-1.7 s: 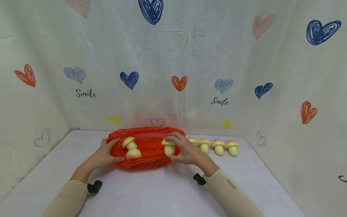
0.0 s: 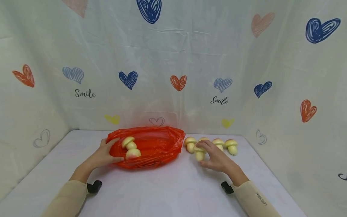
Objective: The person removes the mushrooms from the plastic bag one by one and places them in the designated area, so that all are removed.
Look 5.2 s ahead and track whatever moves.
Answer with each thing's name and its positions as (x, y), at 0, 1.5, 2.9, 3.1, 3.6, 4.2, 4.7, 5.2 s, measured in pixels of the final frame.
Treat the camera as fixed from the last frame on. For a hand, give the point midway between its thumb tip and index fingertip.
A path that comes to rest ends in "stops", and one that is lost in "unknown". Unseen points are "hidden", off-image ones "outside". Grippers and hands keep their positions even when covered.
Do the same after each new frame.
right hand: (197, 156) (197, 159) (196, 156) (194, 154) (186, 153) (180, 152) (169, 151) (157, 154)

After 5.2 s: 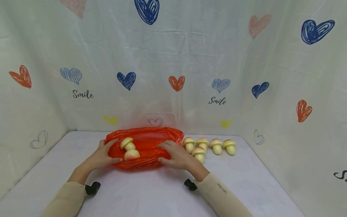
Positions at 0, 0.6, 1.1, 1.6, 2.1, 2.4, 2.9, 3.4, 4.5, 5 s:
cream toy mushroom with pink cap: (132, 155) (132, 155) (132, 155) (131, 154) (131, 155) (133, 153) (138, 151) (141, 149) (147, 145) (147, 145)
right hand: (155, 155) (142, 156) (130, 154) (127, 153) (125, 154) (130, 152) (133, 150) (137, 149) (145, 145) (145, 145)

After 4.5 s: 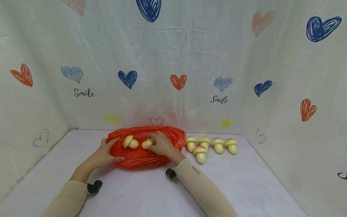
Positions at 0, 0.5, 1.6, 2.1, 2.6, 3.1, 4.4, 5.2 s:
cream toy mushroom with pink cap: (148, 144) (148, 144) (150, 145) (150, 145) (150, 144) (151, 143) (162, 143) (180, 146)
right hand: (146, 144) (146, 144) (145, 144) (146, 145) (146, 145) (146, 144) (158, 145) (178, 148)

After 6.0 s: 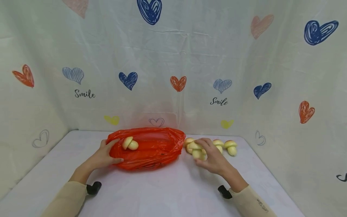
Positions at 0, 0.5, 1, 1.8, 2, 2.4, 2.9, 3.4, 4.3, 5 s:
cream toy mushroom with pink cap: (196, 149) (207, 149) (213, 149) (216, 153) (216, 153) (215, 155) stops
right hand: (194, 152) (206, 151) (211, 151) (215, 154) (214, 154) (213, 155) stops

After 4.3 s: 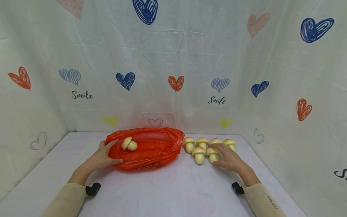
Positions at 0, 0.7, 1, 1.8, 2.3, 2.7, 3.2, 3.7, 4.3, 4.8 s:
right hand: (211, 156) (210, 155) (206, 154) (186, 151) (164, 150) (153, 150) (141, 147) (135, 144) (128, 145) (125, 147)

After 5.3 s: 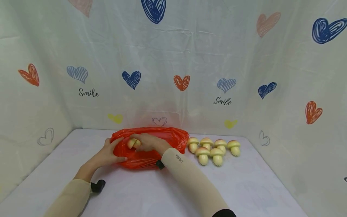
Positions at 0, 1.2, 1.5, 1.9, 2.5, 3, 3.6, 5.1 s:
cream toy mushroom with pink cap: (134, 143) (135, 145) (135, 145) (136, 145) (135, 141) (142, 141) (153, 145) (190, 154)
right hand: (129, 146) (131, 147) (131, 147) (131, 147) (131, 142) (138, 142) (149, 146) (188, 155)

